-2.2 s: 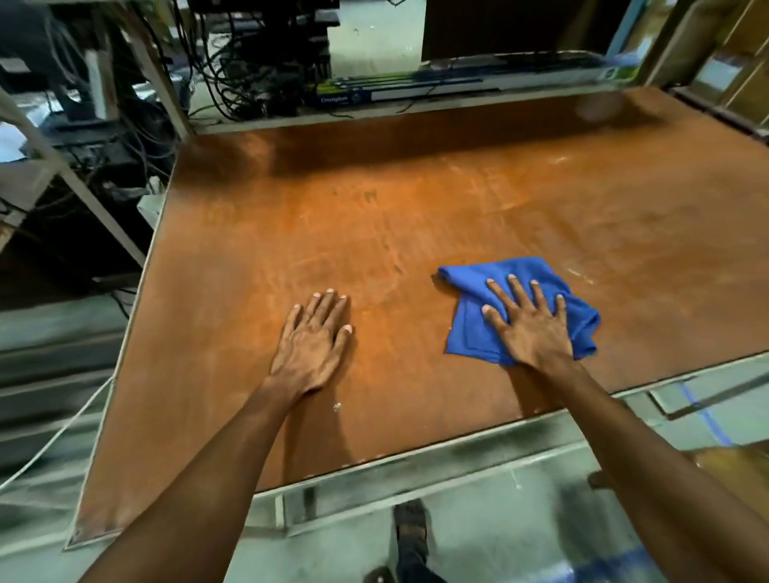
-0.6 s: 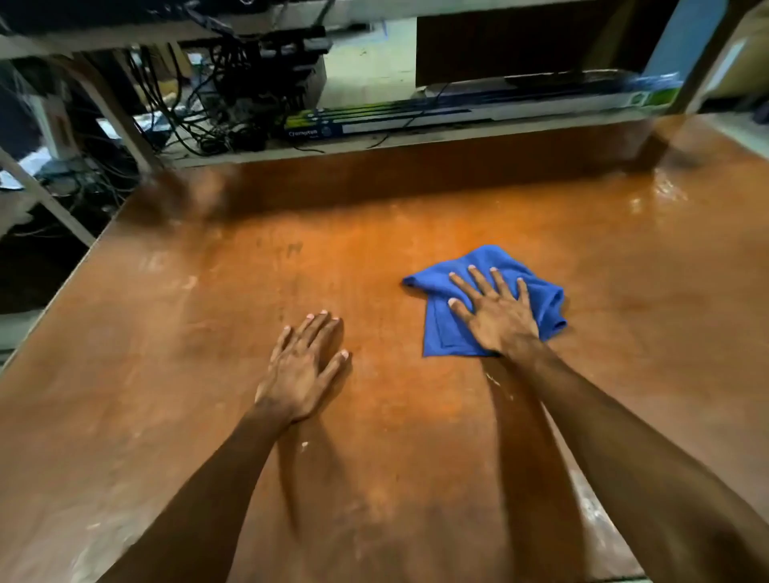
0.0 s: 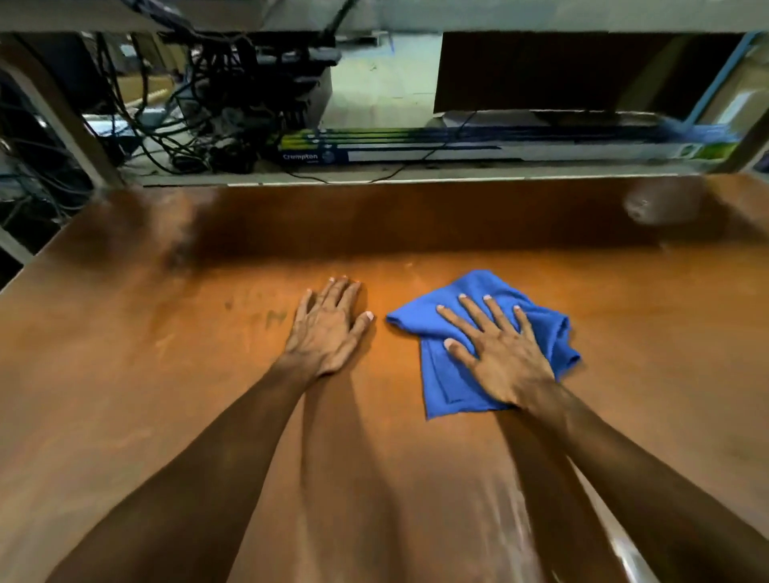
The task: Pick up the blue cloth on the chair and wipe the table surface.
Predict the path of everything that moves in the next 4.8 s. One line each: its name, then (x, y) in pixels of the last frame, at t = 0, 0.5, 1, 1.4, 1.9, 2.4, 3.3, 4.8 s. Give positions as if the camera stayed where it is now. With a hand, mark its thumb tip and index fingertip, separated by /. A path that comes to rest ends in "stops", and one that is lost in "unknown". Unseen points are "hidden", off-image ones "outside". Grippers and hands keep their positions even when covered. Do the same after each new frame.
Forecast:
blue cloth: (483, 343) (462, 232) (458, 196) (490, 205) (474, 300) (548, 387) outside (766, 395)
left hand: (367, 313)/(355, 282) (369, 268)/(359, 244) (369, 266)/(361, 242) (370, 266)/(361, 242) (368, 271)/(361, 257) (426, 400)/(408, 355) outside/(467, 509) (651, 434)/(604, 387)
right hand: (450, 341)/(444, 306) (434, 230)/(439, 211) (430, 193)/(443, 177) (461, 204)/(473, 187) (446, 298)/(443, 267) (518, 384)/(506, 340) outside/(686, 568) (739, 395)/(711, 349)

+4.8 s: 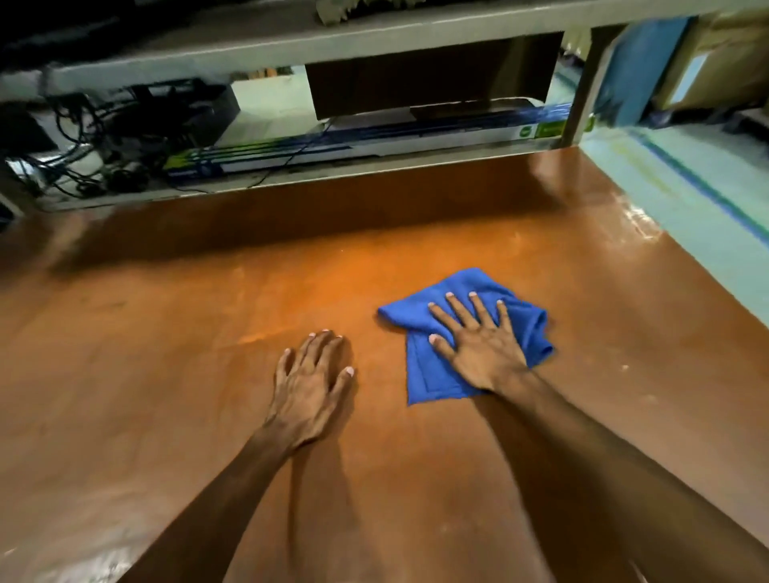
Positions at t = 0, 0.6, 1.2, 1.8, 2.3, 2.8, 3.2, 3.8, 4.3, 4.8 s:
blue cloth: (464, 334) (476, 252) (456, 185) (498, 210) (563, 202) (571, 170) (607, 218) (588, 304) (588, 433) outside
left hand: (347, 368)/(340, 338) (384, 285)/(378, 265) (400, 232)/(388, 214) (403, 231)/(389, 217) (514, 242)/(503, 217) (518, 238)/(508, 216) (512, 241)/(501, 225) (474, 315)/(463, 289) (441, 372)/(435, 345) (468, 440)/(465, 399)
right hand: (434, 335)/(434, 302) (453, 252)/(452, 231) (438, 184)/(438, 170) (480, 212)/(476, 193) (542, 199)/(542, 182) (550, 163)/(559, 154) (578, 212)/(587, 197) (560, 305)/(559, 277) (549, 430)/(553, 384) (730, 473)/(748, 433)

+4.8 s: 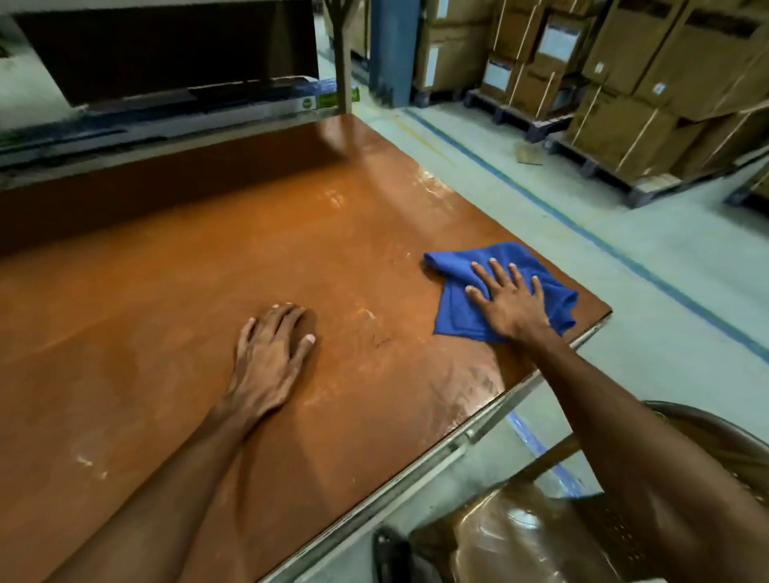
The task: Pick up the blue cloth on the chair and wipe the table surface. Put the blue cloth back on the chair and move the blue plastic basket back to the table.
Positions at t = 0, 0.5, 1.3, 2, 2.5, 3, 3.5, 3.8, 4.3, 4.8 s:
blue cloth: (497, 291) (509, 256) (544, 421) (684, 553) (668, 575) outside (517, 578) (520, 577) (517, 555) (517, 555)
left hand: (308, 334)/(302, 311) (371, 341)/(355, 311) (555, 446)/(529, 423) outside outside outside/(563, 571) outside/(543, 566) outside outside outside
right hand: (468, 288)/(474, 265) (487, 247)/(498, 231) (601, 464)/(608, 420) outside outside outside outside outside outside outside

